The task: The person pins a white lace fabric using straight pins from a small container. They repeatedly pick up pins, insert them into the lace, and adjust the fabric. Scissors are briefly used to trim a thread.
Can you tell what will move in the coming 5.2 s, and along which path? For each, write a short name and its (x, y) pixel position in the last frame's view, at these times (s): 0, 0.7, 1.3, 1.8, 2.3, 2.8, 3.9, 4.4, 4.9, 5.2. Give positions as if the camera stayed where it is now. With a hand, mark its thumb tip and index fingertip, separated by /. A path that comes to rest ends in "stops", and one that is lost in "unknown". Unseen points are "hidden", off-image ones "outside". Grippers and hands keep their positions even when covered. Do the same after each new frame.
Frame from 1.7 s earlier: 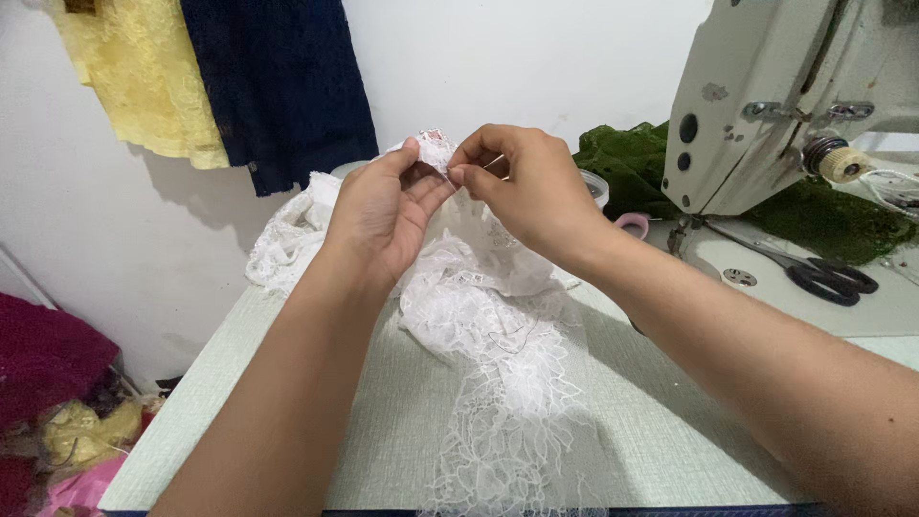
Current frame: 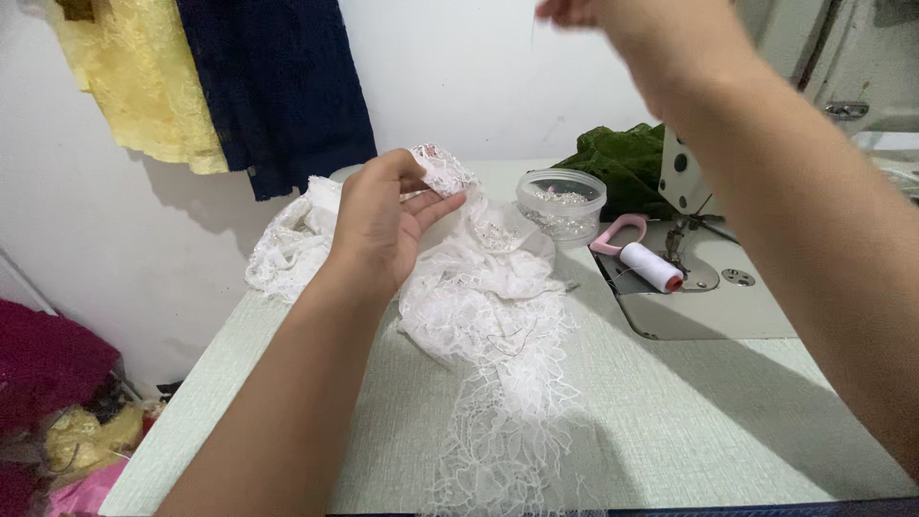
thin needle with white thread: hidden hidden (533, 183) (461, 173) (458, 181) (454, 180) (432, 160) (493, 12) (522, 47) (535, 63)
left hand: (415, 161)/(425, 164) (475, 194)/(476, 202) (425, 163)/(444, 174) (412, 160)/(438, 166) (413, 155)/(443, 163) (417, 148)/(448, 158) (407, 145)/(441, 154) (406, 146)/(438, 154) (402, 156)/(431, 162) (433, 150)/(442, 156)

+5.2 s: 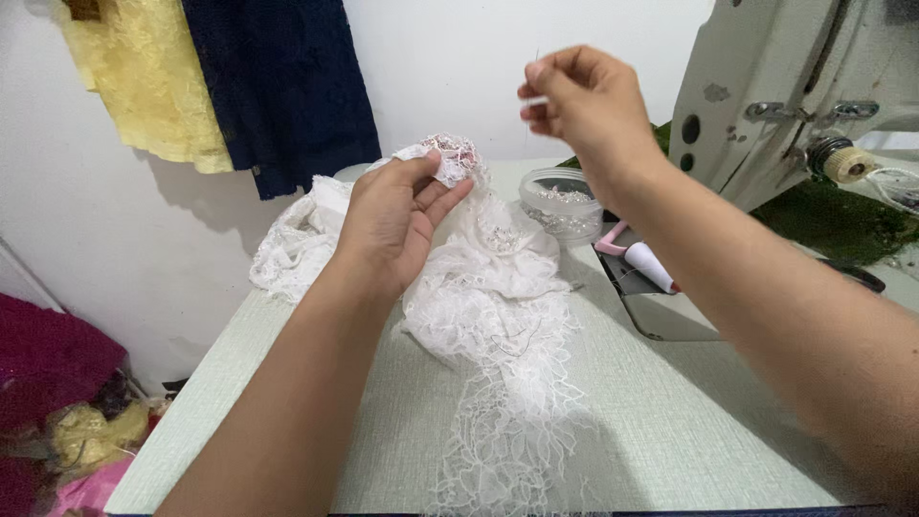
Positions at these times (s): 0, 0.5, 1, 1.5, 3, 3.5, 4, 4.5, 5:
white lace fabric: (459, 281) (461, 276) (463, 272) (462, 260) (460, 268) (462, 269) (460, 274) (461, 277) (461, 286)
thin needle with white thread: (537, 59) (523, 149) hidden hidden (554, 167) (546, 160) (537, 153) (527, 144) (465, 181)
left hand: (435, 147)/(443, 153) (395, 154)/(415, 158) (381, 146)/(413, 158) (367, 142)/(340, 130) (318, 178)/(350, 176) (358, 169)/(368, 168) (389, 171)/(376, 173) (400, 179)/(400, 181) (419, 158)/(444, 165)
right hand: (534, 65)/(530, 79) (526, 150)/(525, 159) (534, 158)/(518, 168) (525, 164)/(517, 178) (567, 153)/(569, 165) (542, 154)/(541, 169) (533, 167)/(535, 183) (530, 148)/(536, 155) (483, 190)/(472, 178)

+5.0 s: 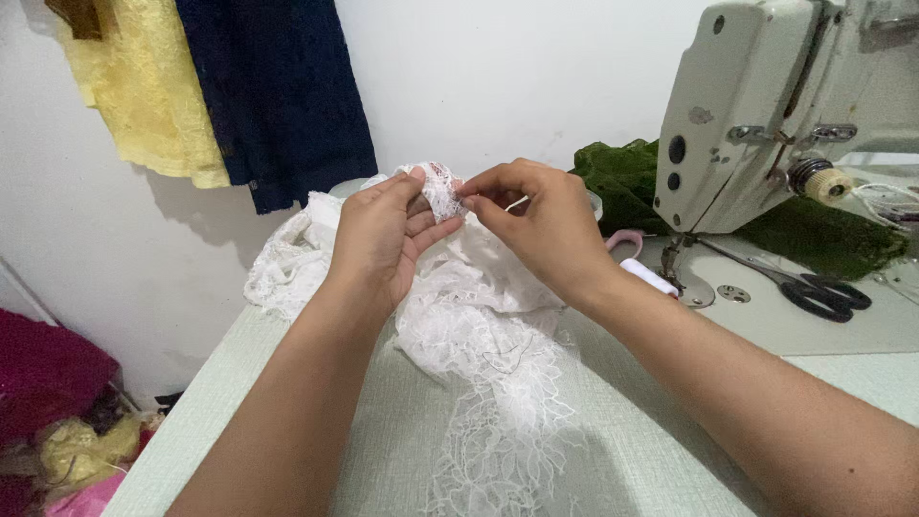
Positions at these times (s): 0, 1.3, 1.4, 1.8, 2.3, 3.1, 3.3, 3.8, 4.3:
white lace fabric: (452, 299) (454, 304) (454, 305) (458, 311) (455, 312) (452, 318) (454, 299) stops
thin needle with white thread: (457, 197) (465, 190) (463, 189) (469, 185) (449, 210) (415, 251) (455, 198) (463, 197) (461, 183)
left hand: (412, 174)/(436, 180) (434, 170)/(457, 180) (434, 170)/(454, 178) (434, 164)/(462, 166) (431, 169)/(456, 170) (371, 159)/(399, 158) (410, 156)/(425, 151) (434, 160)/(452, 154) (454, 165)/(472, 167)
right hand: (474, 205)/(463, 194) (478, 192)/(472, 184) (477, 191)/(473, 182) (477, 185)/(475, 179) (456, 191)/(453, 184) (428, 259)/(422, 267) (458, 209)/(453, 195) (469, 203)/(478, 159) (469, 187)/(463, 180)

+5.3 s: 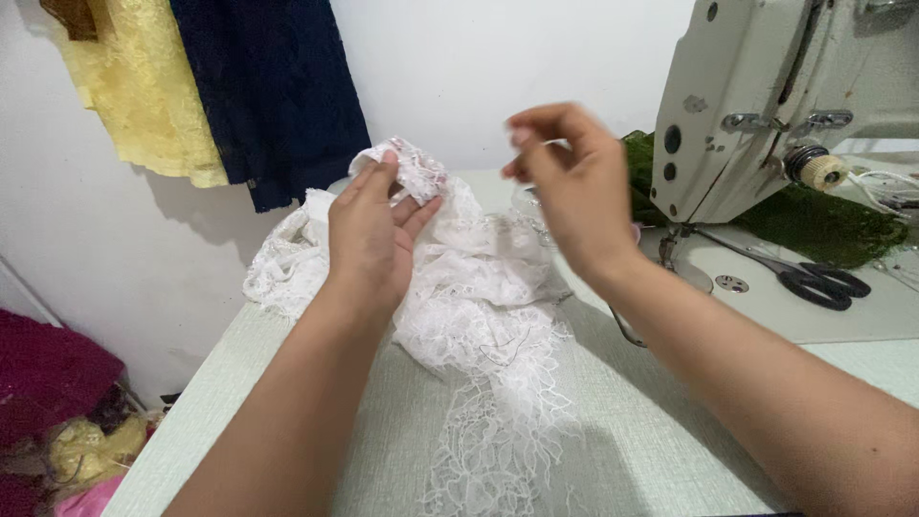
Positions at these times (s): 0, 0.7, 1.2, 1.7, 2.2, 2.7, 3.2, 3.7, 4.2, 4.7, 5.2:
white lace fabric: (451, 290) (452, 296) (453, 297) (453, 299) (453, 299) (451, 311) (453, 294) stops
thin needle with white thread: hidden (458, 194) (461, 191) (458, 188) (435, 214) (409, 246) (445, 202) (449, 195) (466, 161) (605, 79) (563, 99)
left hand: (387, 156)/(407, 155) (424, 161)/(445, 164) (431, 161)/(451, 164) (437, 163)/(455, 162) (428, 160)/(445, 160) (391, 157)/(406, 151) (409, 155)/(428, 149) (428, 157)/(446, 157) (418, 152)/(437, 152) (348, 172)/(368, 167) (394, 162)/(402, 153)
right hand: (519, 134)/(509, 131) (470, 199)/(462, 191) (471, 191)/(465, 185) (469, 189)/(465, 186) (442, 189)/(440, 183) (411, 255)/(413, 260) (455, 211)/(451, 209) (462, 195)/(457, 193) (481, 157)/(472, 157) (612, 78)/(606, 77) (565, 111)/(556, 110)

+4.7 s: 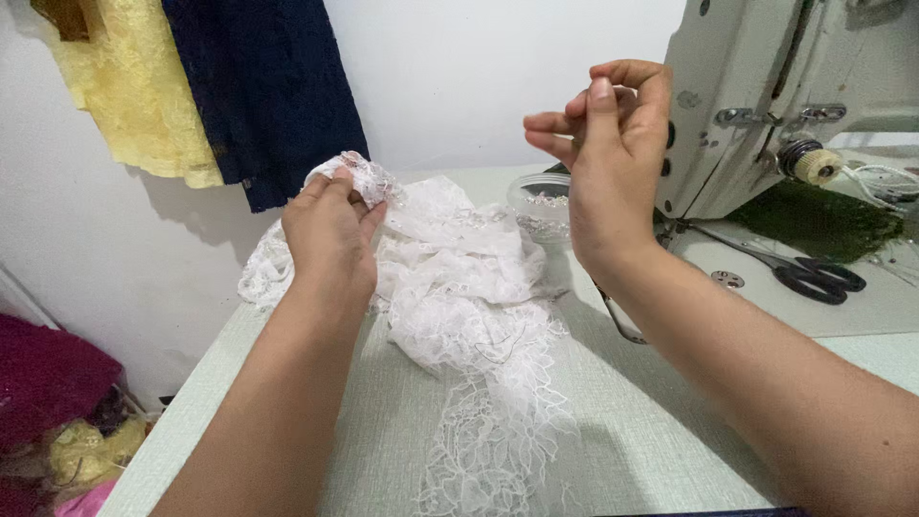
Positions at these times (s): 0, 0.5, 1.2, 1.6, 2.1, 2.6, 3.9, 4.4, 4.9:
thin needle with white thread: (597, 78) (556, 98) (452, 204) (458, 201) (448, 229) hidden hidden hidden hidden
small clear plastic container: (544, 207) (544, 207) (544, 207) (544, 207) (544, 207) (545, 208) (496, 200) stops
left hand: (342, 173)/(362, 167) (388, 162)/(396, 153) (441, 167)/(450, 162) (438, 184)/(440, 200) (441, 190)/(459, 201) (420, 217)/(439, 197) (420, 218)/(444, 198) (426, 216)/(451, 196) (431, 219)/(451, 206)
right hand: (604, 77)/(598, 75) (557, 110)/(549, 109) (458, 206)/(469, 211) (462, 204)/(468, 220) (463, 239)/(467, 242) (536, 204)/(583, 179) (565, 215)/(588, 204) (599, 259)/(614, 265) (823, 278)/(811, 251)

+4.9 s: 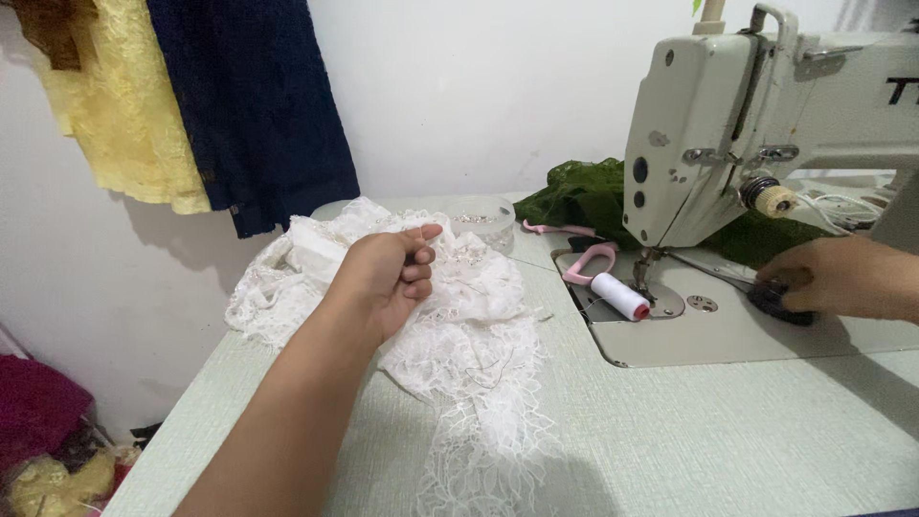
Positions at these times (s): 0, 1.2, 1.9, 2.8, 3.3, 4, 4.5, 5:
thin needle with white thread: hidden hidden hidden hidden hidden (446, 228) (469, 178) hidden
black-handled scissors: (754, 287) (559, 262) (562, 256) (619, 292) (828, 313) stops
left hand: (417, 243)/(437, 231) (431, 232)/(466, 208) (437, 235)/(468, 218) (429, 238)/(465, 212) (431, 229)/(465, 199) (452, 203)/(461, 158) (458, 191)/(471, 157) (453, 190)/(467, 195)
right hand: (792, 301)/(780, 275) (585, 277)/(579, 271) (592, 272)/(573, 268) (652, 311)/(614, 291) (826, 300)/(798, 277) (554, 243)/(546, 238) (479, 146)/(474, 169) outside/(545, 27)

